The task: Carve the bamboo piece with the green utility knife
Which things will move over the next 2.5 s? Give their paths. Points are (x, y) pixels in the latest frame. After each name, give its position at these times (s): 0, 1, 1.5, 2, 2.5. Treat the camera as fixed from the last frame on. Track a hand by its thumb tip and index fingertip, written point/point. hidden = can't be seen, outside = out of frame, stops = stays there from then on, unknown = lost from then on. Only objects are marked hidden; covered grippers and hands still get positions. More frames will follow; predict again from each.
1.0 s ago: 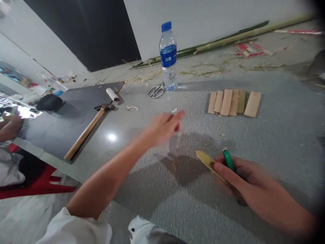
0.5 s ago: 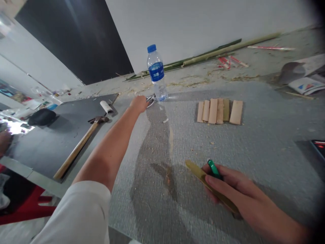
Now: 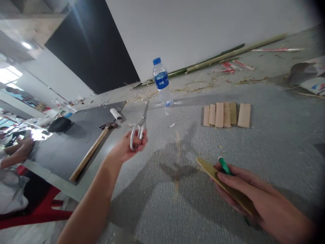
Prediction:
silver scissors: (141, 127) (181, 172) (183, 173) (183, 174) (182, 176)
flat yellow-green bamboo piece: (222, 183) (232, 169) (228, 172) stops
green utility knife: (225, 168) (249, 166) (248, 170) (250, 171) (250, 174)
left hand: (149, 133)/(148, 136) (180, 203)/(172, 189) (185, 201)/(169, 189) (181, 201)/(168, 190) (186, 196)/(168, 196)
right hand: (211, 167)/(212, 182) (224, 161)/(225, 176) (223, 166)/(226, 183) (224, 168)/(226, 183) (222, 170)/(221, 181)

